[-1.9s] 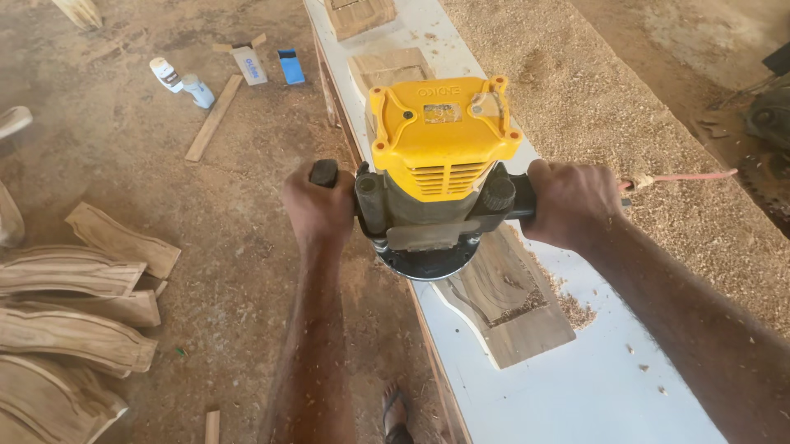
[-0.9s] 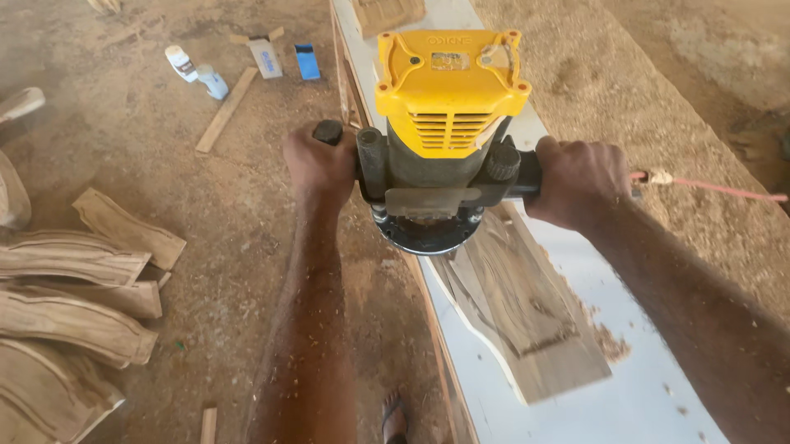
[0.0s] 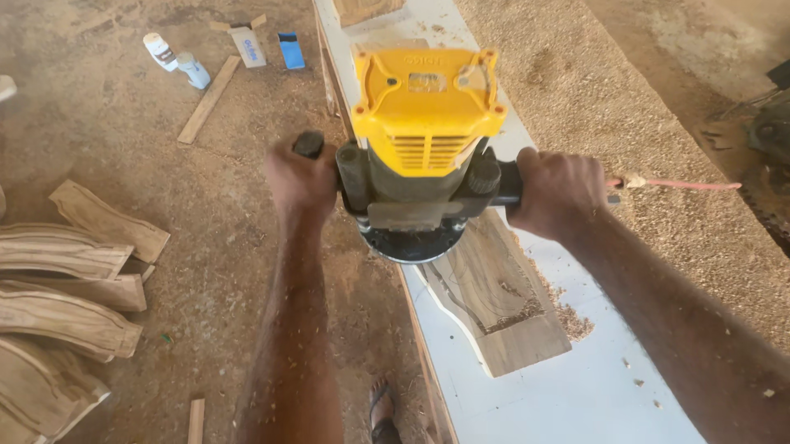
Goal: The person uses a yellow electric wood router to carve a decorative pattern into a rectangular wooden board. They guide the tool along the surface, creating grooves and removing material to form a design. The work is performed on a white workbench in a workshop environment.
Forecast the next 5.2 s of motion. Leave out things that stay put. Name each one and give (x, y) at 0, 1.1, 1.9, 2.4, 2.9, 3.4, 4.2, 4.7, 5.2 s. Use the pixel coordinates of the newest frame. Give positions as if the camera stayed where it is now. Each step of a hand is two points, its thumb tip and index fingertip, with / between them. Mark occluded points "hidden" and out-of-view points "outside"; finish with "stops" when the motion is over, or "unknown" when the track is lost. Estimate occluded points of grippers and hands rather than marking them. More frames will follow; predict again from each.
yellow and black electric wood router: (420, 158) (413, 139) (435, 174) (428, 161) (434, 133) (438, 130) (452, 111) (456, 96) (454, 101)
left hand: (323, 146)/(324, 153) (317, 124)/(315, 121) (334, 159)/(332, 174) (329, 151)/(328, 162) (332, 124)/(333, 130) (336, 125)/(332, 138) (342, 98)/(337, 100) (352, 88)/(343, 89) (350, 88)/(343, 88)
right hand: (516, 202)/(529, 181) (502, 183)/(521, 168) (526, 212)/(543, 192) (526, 208)/(537, 187) (526, 188)/(538, 164) (522, 177)/(535, 157) (532, 162)/(544, 154) (534, 154)/(543, 143) (531, 160)/(546, 149)

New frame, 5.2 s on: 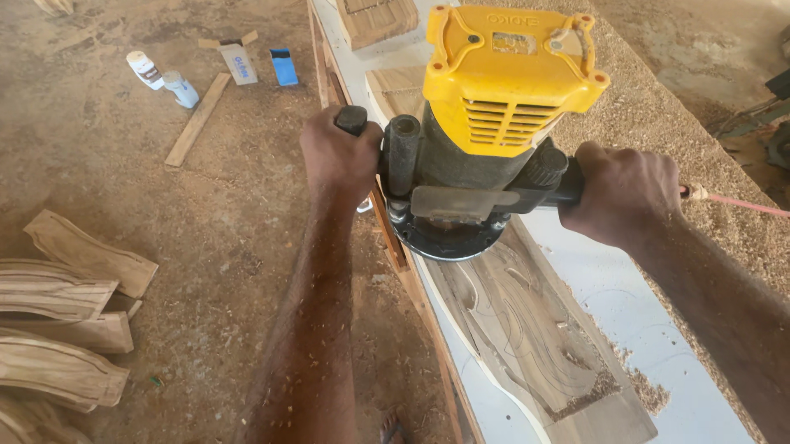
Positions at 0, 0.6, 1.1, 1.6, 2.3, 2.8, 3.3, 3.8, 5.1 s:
yellow and black electric wood router: (486, 137) (482, 159) (480, 190) (490, 221) (499, 255) (498, 243) (489, 233) (477, 243) (455, 220)
left hand: (371, 127)/(362, 127) (359, 153)/(355, 168) (350, 192)/(350, 212) (359, 223)/(360, 239) (367, 240)/(364, 259) (365, 253)/(364, 273) (362, 259)/(362, 282) (359, 242)/(358, 263) (344, 255)/(347, 275)
right hand: (570, 197)/(587, 185) (574, 205)/(590, 194) (574, 228)/(594, 214) (590, 260)/(614, 250) (611, 291)/(627, 285) (599, 270)/(614, 252) (591, 250)/(596, 233) (597, 284)/(613, 274) (570, 237)/(578, 215)

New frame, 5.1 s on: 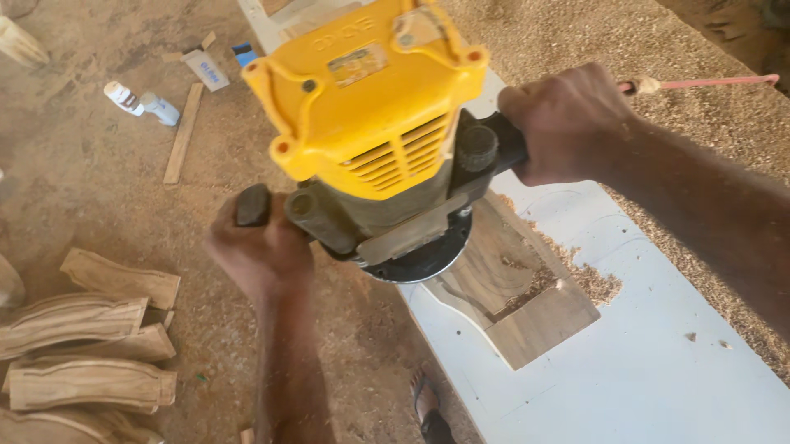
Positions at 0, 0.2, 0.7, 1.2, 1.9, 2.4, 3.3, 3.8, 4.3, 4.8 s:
yellow and black electric wood router: (385, 150) (364, 155) (312, 168) (292, 165) (294, 145) (302, 131) (321, 107) (316, 148) (314, 134) (317, 121)
left hand: (277, 207)/(279, 225) (273, 183)/(277, 225) (269, 179)/(251, 169) (262, 184)/(241, 171) (258, 166)/(238, 148) (247, 140)/(235, 138) (254, 124)/(259, 145) (254, 157)/(247, 172) (254, 141)/(254, 169) (256, 136)/(255, 153)
right hand: (516, 148)/(519, 122) (515, 151)/(509, 130) (470, 156)/(477, 137) (452, 153)/(457, 138) (451, 146)/(448, 122) (452, 132)/(446, 106) (455, 112)/(450, 88) (461, 144)/(453, 117) (458, 128)/(454, 108) (456, 121)/(450, 97)

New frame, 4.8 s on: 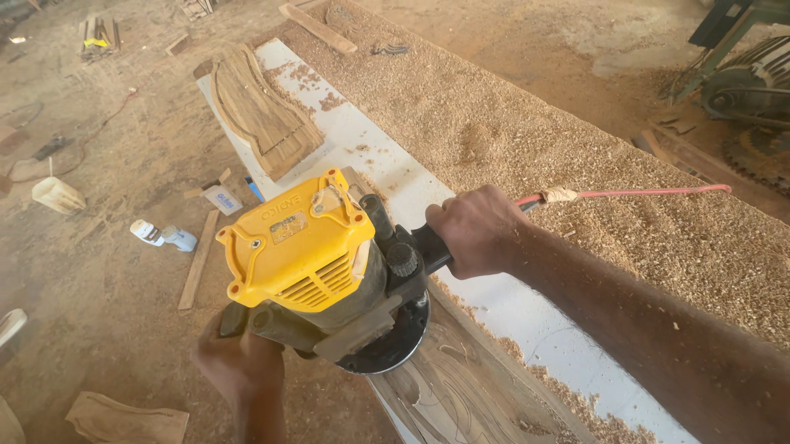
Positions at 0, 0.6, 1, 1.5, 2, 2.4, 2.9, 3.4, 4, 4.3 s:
yellow and black electric wood router: (323, 276) (327, 263) (331, 254) (337, 250) (334, 251) (333, 251) (334, 249) (317, 223) (371, 225) (373, 206)
left hand: (265, 302)/(265, 314) (263, 292)/(269, 305) (265, 288)/(270, 299) (267, 285)/(263, 286) (259, 286)/(261, 294) (263, 292)/(264, 299) (263, 280)/(271, 292) (257, 240)/(266, 248) (301, 240)/(301, 252) (302, 229)/(306, 243)
right hand: (461, 251)/(451, 231) (460, 244)/(449, 222) (459, 239)/(448, 216) (460, 235)/(448, 215) (456, 239)/(446, 218) (456, 238)/(446, 216) (456, 233)/(452, 215) (439, 229)/(441, 206) (488, 223)/(479, 201) (475, 206)/(469, 185)

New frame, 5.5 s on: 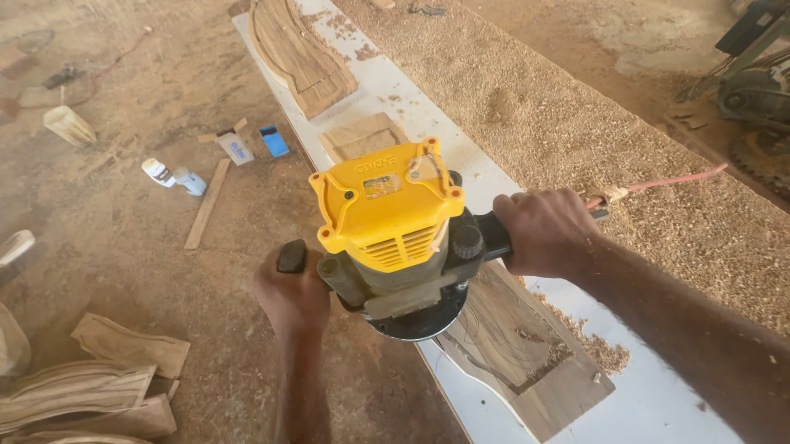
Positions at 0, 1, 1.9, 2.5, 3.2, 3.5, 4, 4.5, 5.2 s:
yellow and black electric wood router: (396, 242) (418, 271) (461, 254) (475, 247) (471, 238) (451, 237) (435, 238) (470, 240) (482, 231)
left hand: (311, 257)/(310, 268) (317, 299)/(317, 319) (342, 308)/(344, 336) (361, 321)/(369, 331) (348, 300)/(355, 322) (329, 284)/(332, 306) (322, 282)/(323, 298) (344, 299)/(351, 318) (352, 297)/(358, 316)
right hand: (514, 247)/(510, 224) (537, 271)/(536, 246) (558, 251)/(562, 237) (539, 221)/(533, 202) (550, 225)/(551, 210) (547, 242)/(558, 222) (547, 254)/(554, 236) (545, 220)/(552, 217) (569, 222)/(583, 216)

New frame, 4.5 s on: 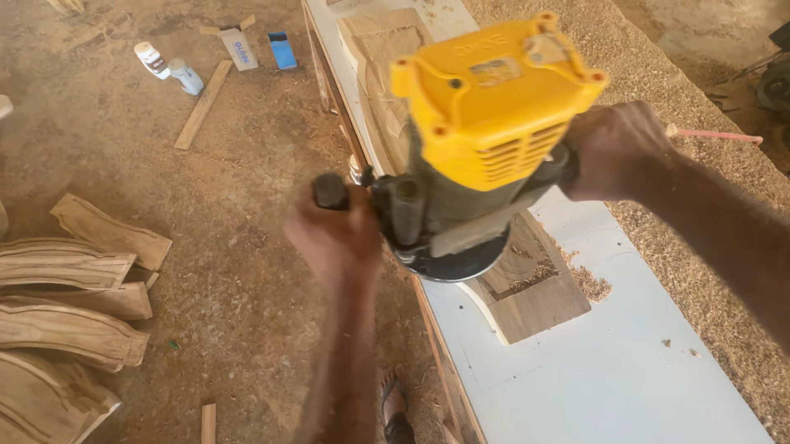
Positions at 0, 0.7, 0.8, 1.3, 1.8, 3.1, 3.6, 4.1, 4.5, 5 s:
yellow and black electric wood router: (481, 153) (495, 146) (494, 146) (482, 143) (472, 142) (474, 136) (444, 163) (461, 172) (491, 173) (499, 181)
left hand: (345, 186)/(349, 203) (353, 184)/(357, 201) (350, 176)/(354, 193) (348, 162)/(342, 185) (340, 146)/(336, 158) (336, 157)/(335, 177) (323, 178)/(322, 185) (342, 188)/(340, 202) (375, 159)/(371, 168) (365, 179)/(361, 189)
right hand: (559, 151)/(567, 150) (582, 160)/(597, 156) (585, 157)/(592, 145) (579, 174)/(591, 165) (566, 186)/(594, 189) (561, 168)/(566, 147) (545, 189)/(555, 174) (567, 208)/(578, 191) (581, 228)/(603, 222) (591, 218)/(611, 215)

